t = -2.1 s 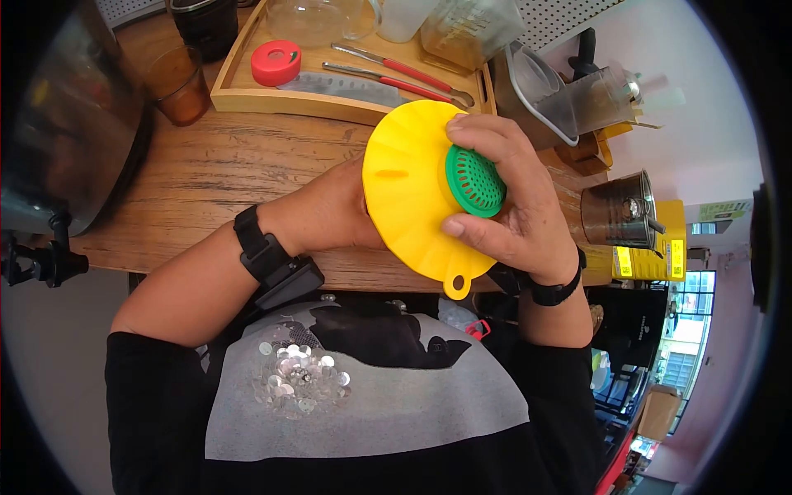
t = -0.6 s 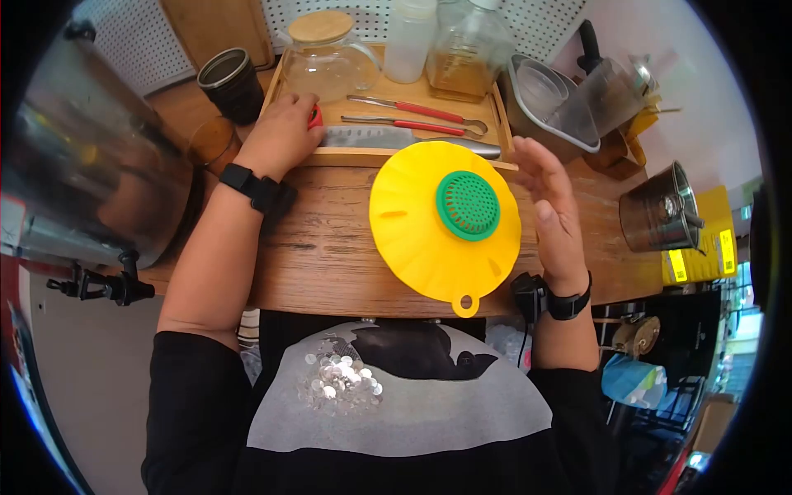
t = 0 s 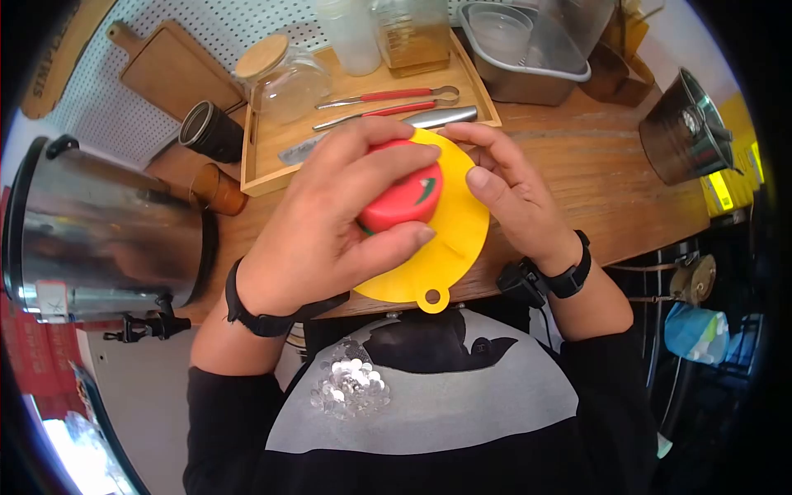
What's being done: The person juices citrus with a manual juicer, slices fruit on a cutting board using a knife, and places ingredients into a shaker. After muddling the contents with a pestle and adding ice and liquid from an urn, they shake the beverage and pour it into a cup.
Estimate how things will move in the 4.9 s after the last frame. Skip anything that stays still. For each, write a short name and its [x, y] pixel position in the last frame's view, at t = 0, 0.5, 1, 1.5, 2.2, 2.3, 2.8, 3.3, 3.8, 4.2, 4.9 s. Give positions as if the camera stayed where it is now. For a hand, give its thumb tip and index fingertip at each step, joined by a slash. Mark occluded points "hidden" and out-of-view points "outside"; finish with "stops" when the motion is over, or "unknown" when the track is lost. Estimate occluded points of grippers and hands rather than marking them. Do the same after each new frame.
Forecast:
yellow citrus juicer with green strainer: [418, 220] [418, 220] [418, 220] [420, 209] [394, 165] [355, 131] [405, 180] [406, 192] [403, 205] [406, 210] [400, 209]
red plastic cap: [400, 188] [384, 195] [357, 198] [333, 195] [529, 137] [525, 140] [549, 150] [379, 185] [366, 185] [353, 192] [365, 195]
left hand: [415, 242]/[426, 157] [404, 248]/[372, 108] [309, 239]/[316, 125] [327, 263]/[345, 152] [278, 177]/[288, 103] [243, 160]/[241, 86] [391, 272]/[417, 267] [305, 205]/[321, 102] [344, 202]/[376, 132] [341, 198]/[375, 135] [350, 186]/[371, 137]
right hand: [469, 170]/[445, 128] [419, 245]/[393, 142] [388, 247]/[338, 191] [391, 237]/[330, 175] [573, 128]/[526, 83] [578, 133]/[525, 83] [593, 153]/[551, 95] [431, 226]/[361, 173] [399, 223]/[342, 201] [379, 244]/[339, 212] [375, 230]/[361, 165]

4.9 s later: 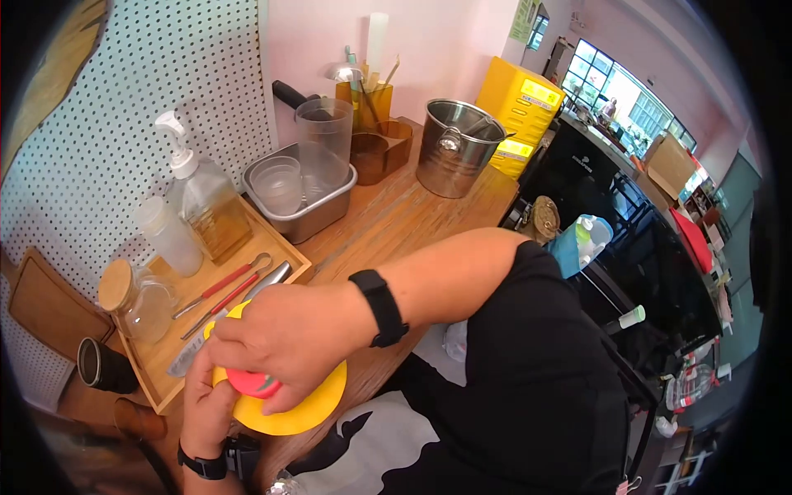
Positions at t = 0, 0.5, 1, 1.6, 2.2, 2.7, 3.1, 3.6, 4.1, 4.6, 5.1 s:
yellow citrus juicer with green strainer: [280, 369] [278, 371] [265, 374] [258, 378] [259, 380] [257, 378] [255, 372] [258, 378] stops
red plastic cap: [254, 375] [263, 385] [254, 366] [253, 359] [257, 361] [272, 372] [256, 364] [271, 365] [267, 372] [262, 369] [253, 363]
right hand: [275, 393]/[239, 357] [287, 401]/[243, 382] [290, 386]/[241, 387] [270, 383]/[228, 351] [261, 385]/[240, 348] [297, 390]/[255, 385] [269, 381]/[227, 354] [289, 390]/[250, 370] [302, 393]/[242, 383] [304, 388]/[243, 382] [270, 386]/[227, 343]

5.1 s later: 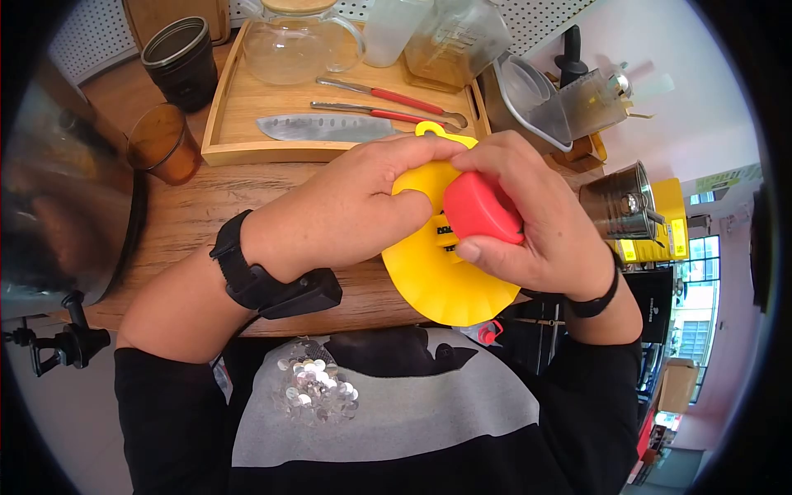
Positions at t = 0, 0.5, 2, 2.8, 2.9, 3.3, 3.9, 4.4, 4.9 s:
red plastic cap: [483, 210] [487, 208] [485, 227] [477, 240] [488, 244] [485, 235] [480, 226] [496, 237] [515, 239]
right hand: [467, 248]/[469, 163] [459, 247]/[475, 169] [471, 261]/[481, 179] [489, 277]/[477, 188] [501, 287]/[477, 209] [468, 261]/[476, 178] [463, 267]/[475, 171] [480, 281]/[475, 194] [485, 266]/[488, 190]

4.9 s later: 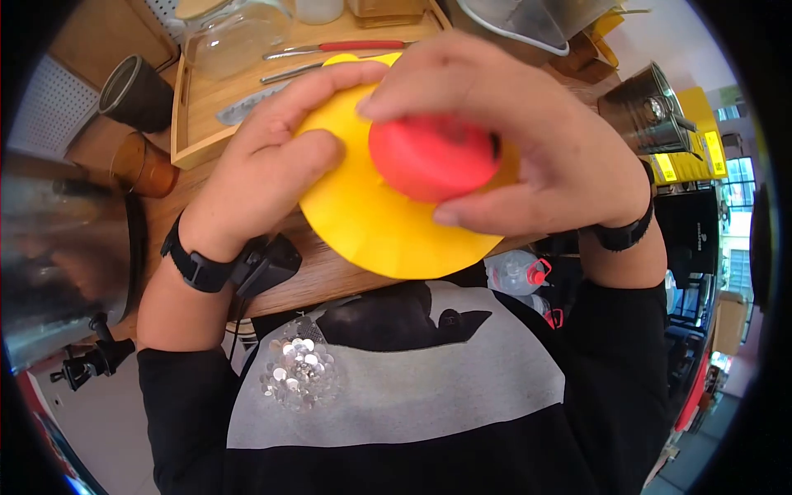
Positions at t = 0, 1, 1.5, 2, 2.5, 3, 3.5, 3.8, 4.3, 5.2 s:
yellow citrus juicer with green strainer: [398, 171] [404, 167] [400, 165] [398, 167] [401, 165] [484, 164] [447, 157] [458, 152] [457, 154] [452, 157]
red plastic cap: [434, 151] [432, 133] [428, 139] [433, 143] [427, 132] [497, 140] [432, 141] [442, 145] [440, 136] [457, 142]
left hand: [335, 148]/[382, 75] [327, 151]/[383, 79] [336, 152]/[381, 82] [341, 152]/[388, 85] [337, 148]/[378, 73] [463, 194]/outside [439, 200]/[454, 79] [465, 203]/[456, 85] [449, 213]/[488, 137] [477, 206]/[491, 140]
right hand: [440, 198]/[382, 99] [416, 193]/[397, 97] [434, 211]/[377, 131] [467, 216]/[390, 140] [421, 198]/[376, 86] [516, 97]/[472, 19] [468, 101]/[425, 54] [474, 104]/[439, 59] [475, 105]/[442, 75] [469, 109]/[438, 82]

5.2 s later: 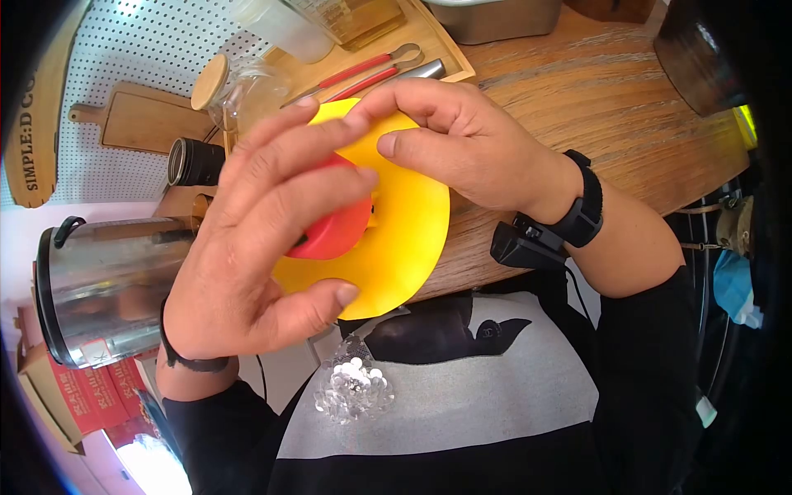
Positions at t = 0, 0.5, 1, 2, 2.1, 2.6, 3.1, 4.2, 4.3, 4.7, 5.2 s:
yellow citrus juicer with green strainer: [353, 210] [358, 214] [358, 208] [369, 215] [369, 215] [365, 216] [361, 215] [356, 227] [356, 229] stops
red plastic cap: [324, 208] [322, 209] [319, 205] [330, 217] [331, 221] [324, 227] [304, 216] [312, 217] [305, 222] [300, 238] [296, 236]
left hand: [345, 270]/[364, 192] [335, 260]/[352, 200] [358, 253]/[351, 176] [367, 257]/[339, 162] [368, 264]/[341, 168] [351, 262]/[357, 187] [350, 291]/[308, 152] [327, 263]/[303, 163] [325, 275]/[305, 175] [323, 301]/[286, 203] [302, 304]/[275, 206]
right hand: [380, 142]/[340, 128] [382, 149]/[348, 143] [384, 136]/[351, 136] [388, 147]/[354, 139] [387, 149]/[354, 140] [384, 148]/[351, 145] [384, 146]/[350, 139] [377, 164]/[345, 155] stops

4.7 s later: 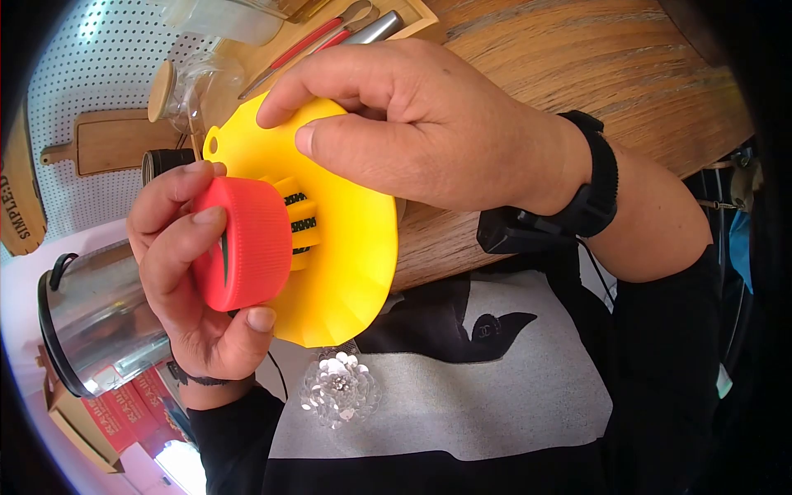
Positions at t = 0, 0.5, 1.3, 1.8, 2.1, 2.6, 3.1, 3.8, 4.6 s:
red plastic cap: [241, 243] [235, 242] [238, 229] [244, 224] [232, 244] [245, 248] [238, 247] [242, 250] [222, 245]
left hand: [275, 313]/[212, 208] [253, 319]/[198, 216] [249, 285]/[235, 183] [259, 294]/[220, 153] [262, 314]/[215, 193] [275, 298]/[242, 191] [271, 305]/[235, 212] [273, 309]/[227, 171] [272, 303]/[229, 167]

